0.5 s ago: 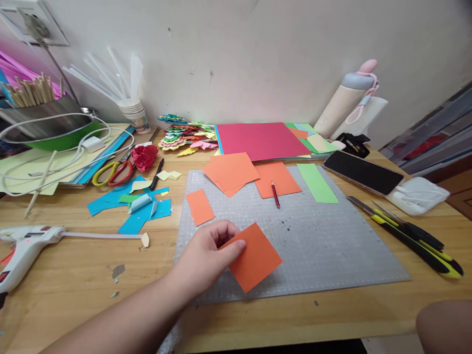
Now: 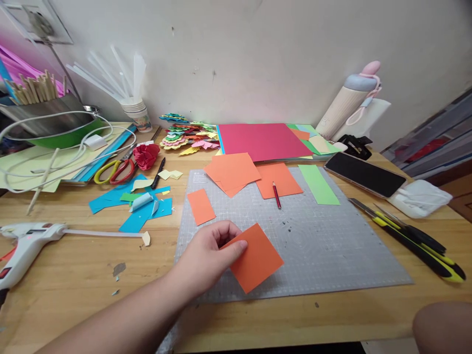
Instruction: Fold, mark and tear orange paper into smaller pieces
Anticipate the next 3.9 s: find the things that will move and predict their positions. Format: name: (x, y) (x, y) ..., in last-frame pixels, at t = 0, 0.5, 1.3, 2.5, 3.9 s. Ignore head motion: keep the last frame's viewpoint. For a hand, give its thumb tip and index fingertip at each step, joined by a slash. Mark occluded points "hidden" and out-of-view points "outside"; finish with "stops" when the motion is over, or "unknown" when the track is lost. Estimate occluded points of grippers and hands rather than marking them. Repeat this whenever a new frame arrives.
orange paper square: (253, 258) (249, 243) (245, 288) (240, 294) (243, 243)
left hand: (252, 242)/(242, 249) (249, 240)/(241, 234) (256, 243)/(256, 258) (254, 260)/(248, 270) (232, 214)/(223, 231)

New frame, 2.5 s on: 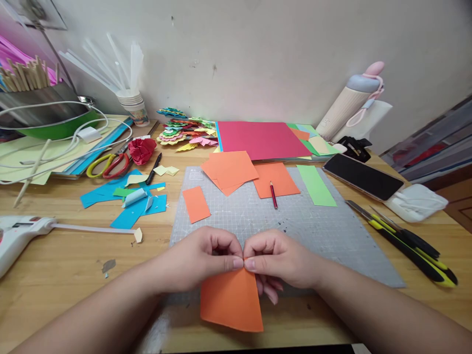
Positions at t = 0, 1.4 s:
orange paper square: (231, 296) (237, 243)
left hand: (247, 261)/(240, 271) (226, 213)/(216, 230)
right hand: (242, 264)/(253, 275) (256, 220)/(263, 242)

